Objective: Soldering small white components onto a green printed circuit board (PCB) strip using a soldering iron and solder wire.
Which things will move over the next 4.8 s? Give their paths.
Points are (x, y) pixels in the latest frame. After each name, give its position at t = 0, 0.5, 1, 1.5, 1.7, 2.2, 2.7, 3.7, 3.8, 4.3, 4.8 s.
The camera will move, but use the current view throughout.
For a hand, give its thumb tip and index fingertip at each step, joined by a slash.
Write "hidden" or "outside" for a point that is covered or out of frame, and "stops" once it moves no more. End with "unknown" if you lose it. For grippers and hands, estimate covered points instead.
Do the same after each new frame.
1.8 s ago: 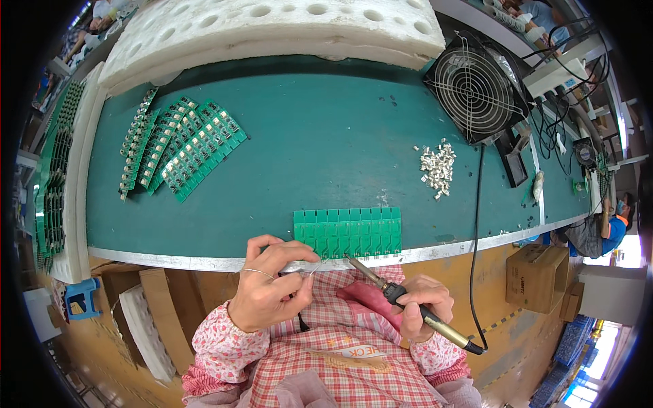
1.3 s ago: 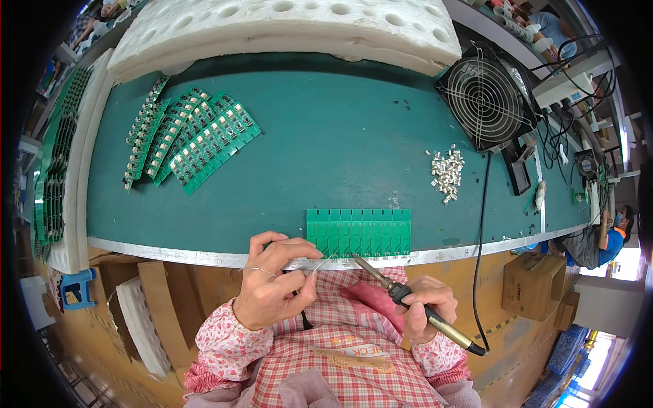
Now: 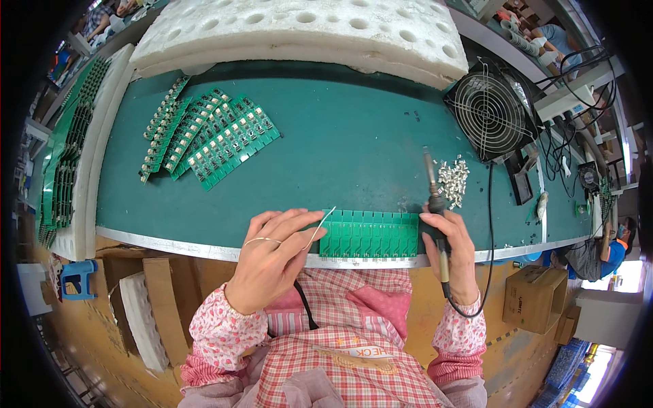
green circuit board panel: (369, 234) (372, 219) (374, 214) (380, 206) (383, 203) (382, 205) (385, 217) (370, 207) stops
soldering iron: (439, 222) (430, 225) (430, 225) (435, 225) (436, 228) (435, 226) (425, 239) (451, 266) (445, 263) (443, 258) (445, 253)
thin silver solder wire: (286, 243) (294, 211) (297, 197) (304, 180) (309, 173) (305, 161) (339, 221) (317, 243) stops
left hand: (307, 247)/(318, 236) (312, 214)/(322, 204) (315, 205)/(323, 196) (323, 190)/(333, 180) (329, 183)/(338, 174) (333, 177)/(342, 161) (368, 225)/(371, 220) (345, 230)/(353, 227) stops
right hand: (427, 234)/(425, 215) (422, 233)/(422, 215) (416, 231)/(423, 217) (421, 232)/(427, 219) (420, 233)/(427, 222) (420, 232)/(428, 219) (411, 244)/(415, 233) (449, 257)/(442, 260) (440, 253)/(435, 257) (432, 245)/(429, 249) (432, 240)/(430, 243)

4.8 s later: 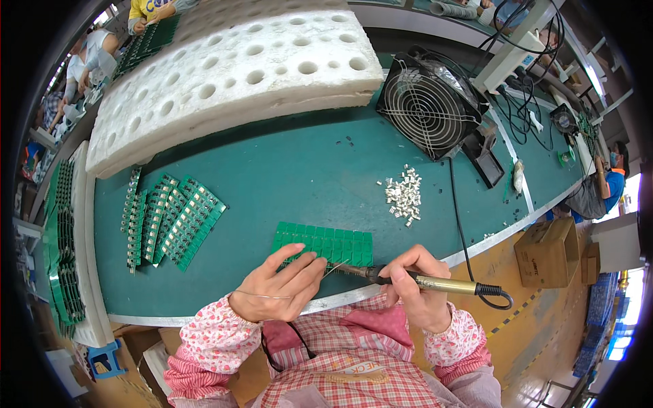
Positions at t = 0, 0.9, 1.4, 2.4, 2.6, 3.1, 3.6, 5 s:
soldering iron: (404, 277) (386, 246) (368, 273) (380, 223) (359, 202) (353, 205) (354, 206) (359, 207)
thin silver solder wire: (286, 298) (282, 289) (256, 286) (232, 230) (234, 232) (236, 238) (236, 236) (236, 233)
left hand: (310, 279)/(315, 270) (308, 271)/(312, 264) (291, 269)/(293, 266) (273, 231)/(260, 246) (273, 234)/(260, 250) (276, 238)/(261, 250) (276, 235)/(263, 247) (277, 235)/(265, 246)
right hand: (387, 268)/(387, 271) (377, 259)/(371, 247) (361, 285)/(350, 272) (362, 229)/(364, 219) (347, 196)/(352, 196) (342, 200)/(349, 199) (345, 200)/(353, 200) (351, 201)/(358, 201)

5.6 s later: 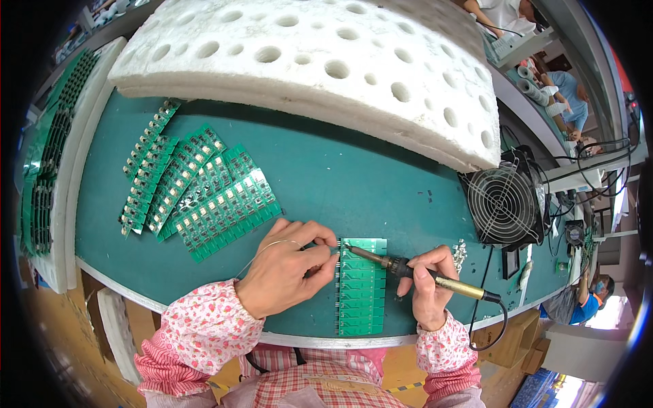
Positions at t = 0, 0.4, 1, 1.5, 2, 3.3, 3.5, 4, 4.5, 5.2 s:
soldering iron: (418, 272) (417, 275) (421, 280) (418, 280) (421, 280) (397, 300) (394, 300) (431, 290) (414, 289) (412, 294)
thin silver solder wire: (282, 241) (282, 241) (282, 243) (283, 244) (282, 242) (291, 309) (283, 304) (257, 280) (263, 281) (264, 284)
left hand: (329, 262)/(313, 270) (331, 260)/(315, 269) (328, 267)/(308, 276) (330, 266)/(312, 274) (329, 264)/(315, 271) (346, 320)/(331, 315) (347, 319)/(333, 318) (319, 281)/(309, 290) (318, 282)/(307, 296) (325, 283)/(317, 291)
right hand: (416, 265)/(417, 263) (414, 268)/(416, 267) (420, 272)/(420, 271) (413, 274)/(416, 274) (417, 273)/(418, 272) (374, 311)/(371, 309) (370, 308)/(369, 306) (414, 286)/(427, 279) (405, 282)/(412, 278) (399, 292)/(408, 285)

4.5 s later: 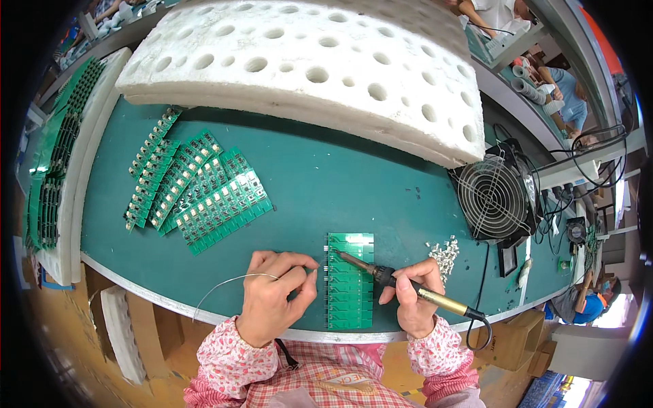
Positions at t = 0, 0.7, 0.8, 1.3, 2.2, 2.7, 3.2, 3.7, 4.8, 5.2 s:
soldering iron: (403, 284) (401, 290) (401, 290) (411, 287) (405, 291) (404, 290) (404, 290) (406, 291) (402, 298) (410, 301)
left hand: (309, 276)/(297, 290) (315, 278)/(306, 285) (315, 278)/(306, 285) (317, 280)/(306, 288) (317, 283)/(308, 292) (316, 282)/(307, 289) (319, 281)/(310, 285) (317, 279)/(309, 284) (319, 281)/(310, 286) (316, 287)/(307, 293)
right hand: (393, 277)/(401, 274) (388, 287)/(397, 281) (388, 287)/(397, 281) (405, 285)/(412, 279) (396, 287)/(405, 281) (398, 288)/(406, 282) (395, 287)/(403, 280) (399, 288)/(407, 282) (391, 295)/(401, 290) (405, 296)/(411, 291)

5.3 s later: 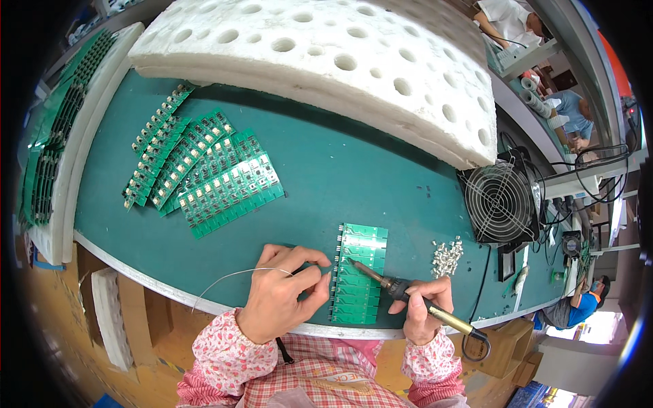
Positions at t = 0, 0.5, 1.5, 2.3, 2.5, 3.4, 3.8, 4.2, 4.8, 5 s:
right hand: (408, 294)/(414, 289) (401, 293)/(408, 289) (402, 293)/(409, 289) (407, 294)/(413, 290) (407, 298)/(414, 292) (396, 298)/(405, 295) (394, 299)/(403, 296) (408, 299)/(415, 295) (402, 304)/(410, 301) (400, 303)/(408, 300)

